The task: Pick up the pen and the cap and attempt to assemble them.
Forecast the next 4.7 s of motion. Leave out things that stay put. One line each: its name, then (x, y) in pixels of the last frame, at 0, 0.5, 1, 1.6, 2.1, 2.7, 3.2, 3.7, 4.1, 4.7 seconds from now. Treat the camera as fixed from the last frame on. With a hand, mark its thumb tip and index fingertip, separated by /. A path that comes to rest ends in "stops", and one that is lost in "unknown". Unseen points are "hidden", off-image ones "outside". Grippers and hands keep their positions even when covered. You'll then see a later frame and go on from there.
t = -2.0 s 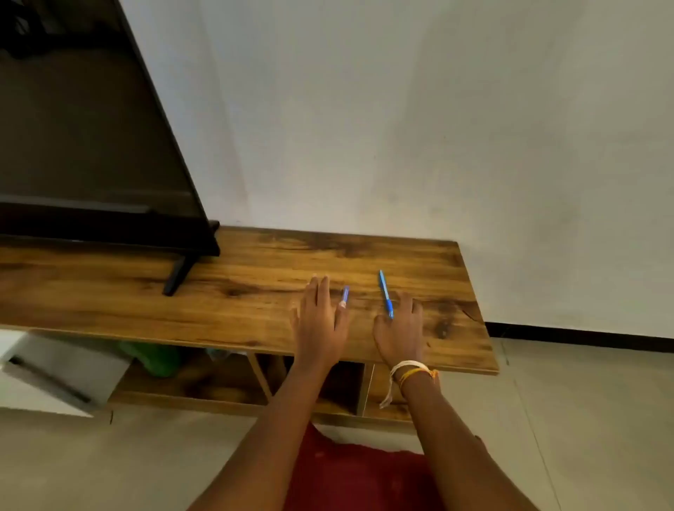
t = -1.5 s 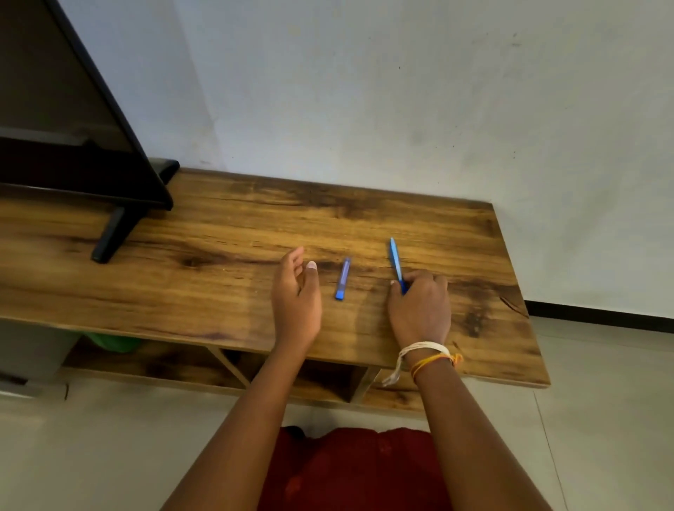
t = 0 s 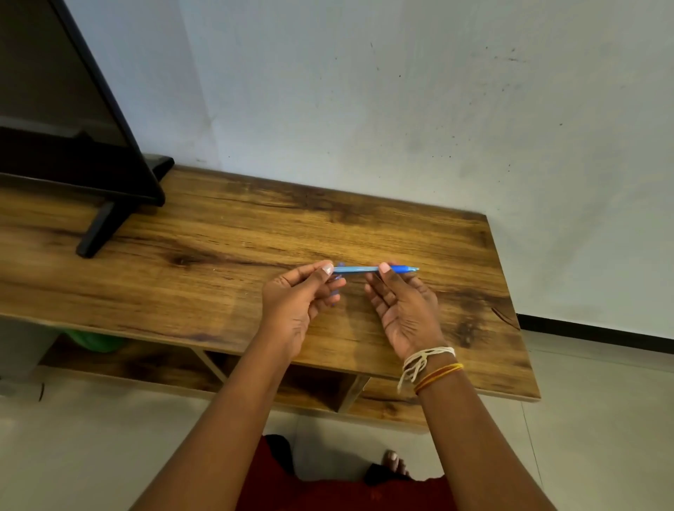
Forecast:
blue mechanical pencil: (373, 269) (334, 254) (311, 259) (304, 265) (307, 266) (313, 264) stops
clear pencil end cap: hidden hidden hidden (399, 268) (432, 283) stops
left hand: (332, 269)/(334, 264) (353, 276)/(359, 269) (337, 267)/(339, 262) (333, 268)/(335, 265) (335, 269)/(338, 265) (341, 268)/(343, 263) stops
right hand: (379, 269)/(382, 263) (370, 265)/(354, 266) (357, 282)/(355, 271) (403, 271)/(405, 265) (436, 287)/(443, 281) (369, 278)/(373, 267) (367, 279)/(365, 273) (436, 272)/(440, 267) (443, 278)/(443, 269) (371, 276)/(365, 265)

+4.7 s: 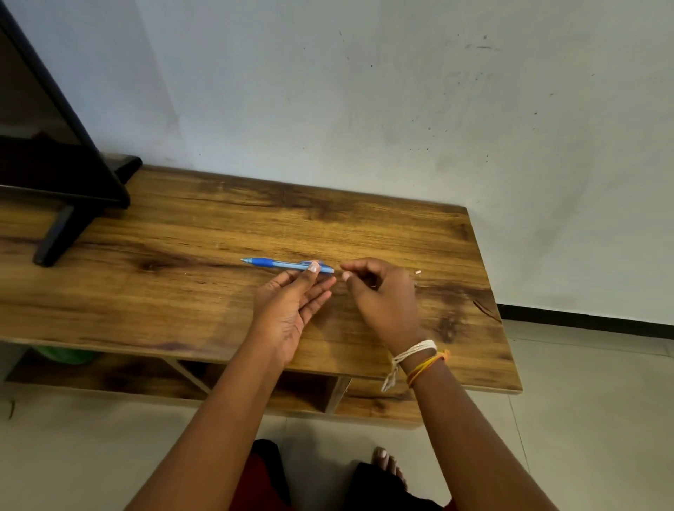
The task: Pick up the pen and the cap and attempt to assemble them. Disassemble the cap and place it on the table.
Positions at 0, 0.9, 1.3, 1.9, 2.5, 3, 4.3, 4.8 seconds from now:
blue mechanical pencil: (288, 266) (312, 261) (362, 253) (353, 253) stops
purple lead case: hidden hidden (314, 282) (324, 268) (301, 271) (296, 271) (313, 273) (326, 274)
small blue case cap: hidden hidden (310, 301) (313, 289) (317, 277) (321, 272) (354, 272) (411, 296)
left hand: (318, 268)/(321, 264) (304, 262)/(310, 259) (301, 281)/(300, 273) (321, 278)/(313, 281) (310, 267)/(314, 273) (313, 266)/(316, 269) (326, 269)/(328, 273) (340, 272)/(343, 275)
right hand: (348, 274)/(341, 264) (347, 269)/(348, 261) (380, 267)/(384, 265) (340, 267)/(340, 271) (320, 279)/(314, 271) (326, 273)/(321, 276) (357, 271)/(355, 273) (413, 287)/(412, 290)

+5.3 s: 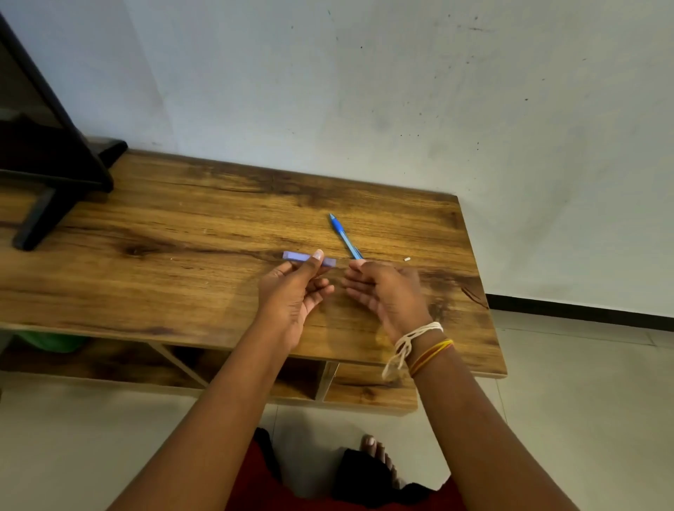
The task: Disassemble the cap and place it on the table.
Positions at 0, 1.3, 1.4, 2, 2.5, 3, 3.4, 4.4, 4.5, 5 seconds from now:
purple lead case: (310, 259) (295, 259) (292, 258) (293, 261) (288, 259) (298, 253) (296, 251) (294, 271) (298, 268) (289, 275)
thin pencil lead: hidden hidden hidden hidden (323, 251) hidden hidden (370, 243) (374, 244) (408, 268)
left hand: (322, 255)/(322, 258) (308, 256)/(306, 262) (307, 256)/(304, 261) (311, 255)/(307, 260) (303, 252)/(307, 258) (303, 251)/(312, 249) (305, 261)/(306, 235) (298, 272)/(287, 251) (312, 267)/(300, 247) (362, 253)/(351, 255)
right hand: (357, 263)/(348, 267) (318, 274)/(315, 265) (318, 271)/(318, 264) (332, 250)/(331, 245) (336, 236)/(342, 232) (363, 235)/(373, 247) (357, 239)/(361, 245) (379, 242)/(381, 247) (388, 243)/(391, 248) (423, 260)/(424, 264)

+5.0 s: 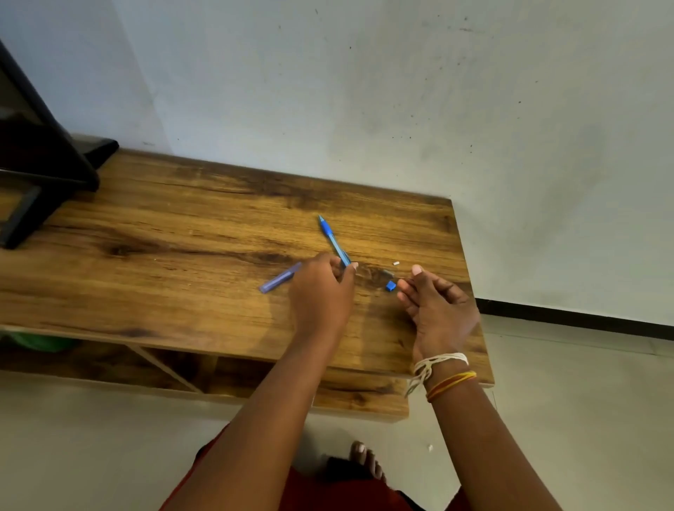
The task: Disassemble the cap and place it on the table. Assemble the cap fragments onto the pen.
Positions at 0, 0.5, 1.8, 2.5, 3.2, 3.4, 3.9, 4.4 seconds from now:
blue mechanical pencil: (336, 244) (337, 240) (277, 235) (294, 247) (294, 245) (298, 244) (327, 247) (336, 249)
thin pencil lead: (400, 274) hidden (339, 236) hidden hidden hidden hidden hidden
left hand: (353, 258)/(342, 260) (346, 254)/(335, 263) (314, 226)/(317, 233) (338, 240)/(338, 239) (330, 232)/(334, 235) (333, 232)/(339, 238) (355, 241)/(366, 249) (358, 244)/(365, 254)
right hand: (416, 267)/(417, 270) (417, 269)/(420, 272) (357, 224)/(365, 226) (347, 230)/(355, 232) (340, 235)/(347, 227) (349, 233)/(351, 226) (433, 273)/(427, 271) (407, 261)/(404, 253)

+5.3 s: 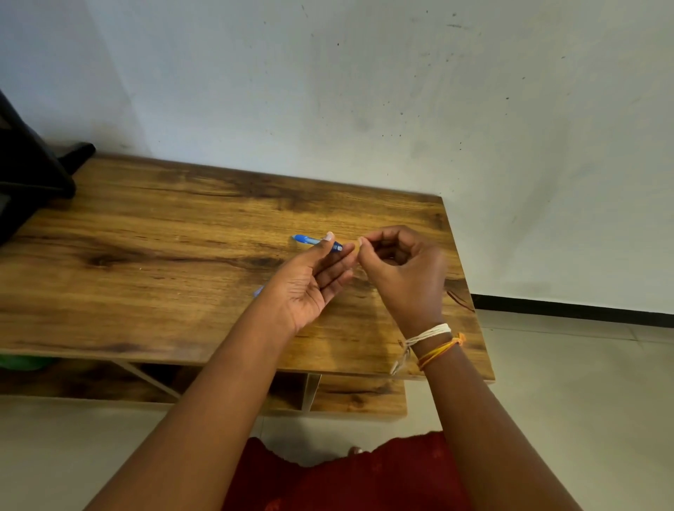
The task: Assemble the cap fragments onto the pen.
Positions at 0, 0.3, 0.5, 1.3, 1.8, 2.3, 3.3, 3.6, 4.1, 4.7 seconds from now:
blue mechanical pencil: (317, 242) (319, 241) (319, 241) (316, 241) (312, 242) (314, 242) (302, 249) (301, 250) (302, 246) (305, 244)
clear pencil end cap: (384, 273) (384, 273) (384, 273) (384, 273) (384, 273) (384, 273) (381, 272) (381, 272) (351, 255) (346, 252)
tiny white eraser: (360, 241) (345, 246) (344, 250) (342, 252) hidden hidden hidden hidden hidden hidden
left hand: (338, 236)/(347, 245) (337, 234)/(342, 245) (339, 234)/(343, 246) (340, 237)/(343, 247) (341, 244)/(343, 251) (345, 243)/(350, 250) (337, 248)/(339, 253) (336, 249)/(338, 253) (335, 244)/(337, 249) (339, 243)/(339, 247)
right hand: (363, 242)/(365, 237) (348, 250)/(349, 241) (348, 250)/(347, 239) (347, 250)/(348, 246) (349, 254)/(349, 250) (398, 261)/(391, 253) (381, 267)/(386, 260) (382, 267)/(384, 266) (353, 259)/(349, 247) (353, 258)/(351, 246)

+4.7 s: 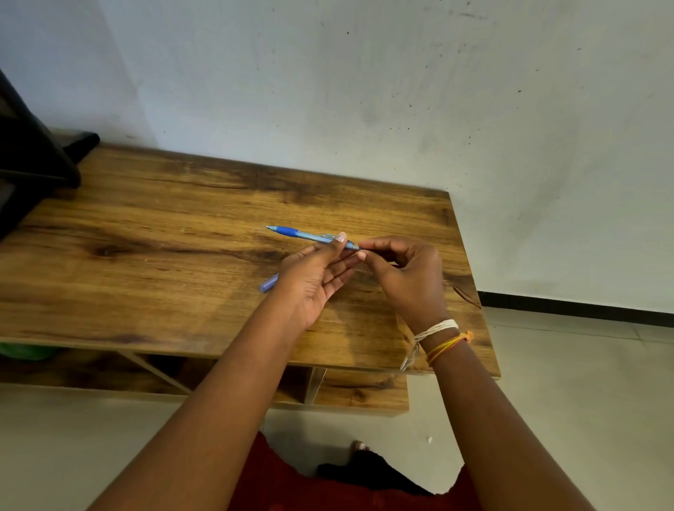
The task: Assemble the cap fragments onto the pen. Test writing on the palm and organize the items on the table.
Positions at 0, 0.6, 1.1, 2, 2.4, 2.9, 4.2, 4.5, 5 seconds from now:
blue mechanical pencil: (314, 237) (315, 235) (317, 234) (383, 262) (390, 272) (398, 257) (397, 254) (396, 254) (388, 245)
left hand: (348, 237)/(349, 240) (348, 233)/(354, 238) (352, 233)/(355, 236) (279, 275)/(324, 290) (283, 259)/(333, 281) (293, 252)/(347, 283) (297, 253)/(350, 289) stops
right hand: (362, 252)/(360, 240) (364, 246)/(360, 237) (353, 249)/(353, 234) (408, 245)/(401, 242) (433, 245)/(419, 272) (445, 223)/(428, 253) (442, 221)/(426, 249) (440, 221)/(424, 250) (427, 198)/(415, 238)

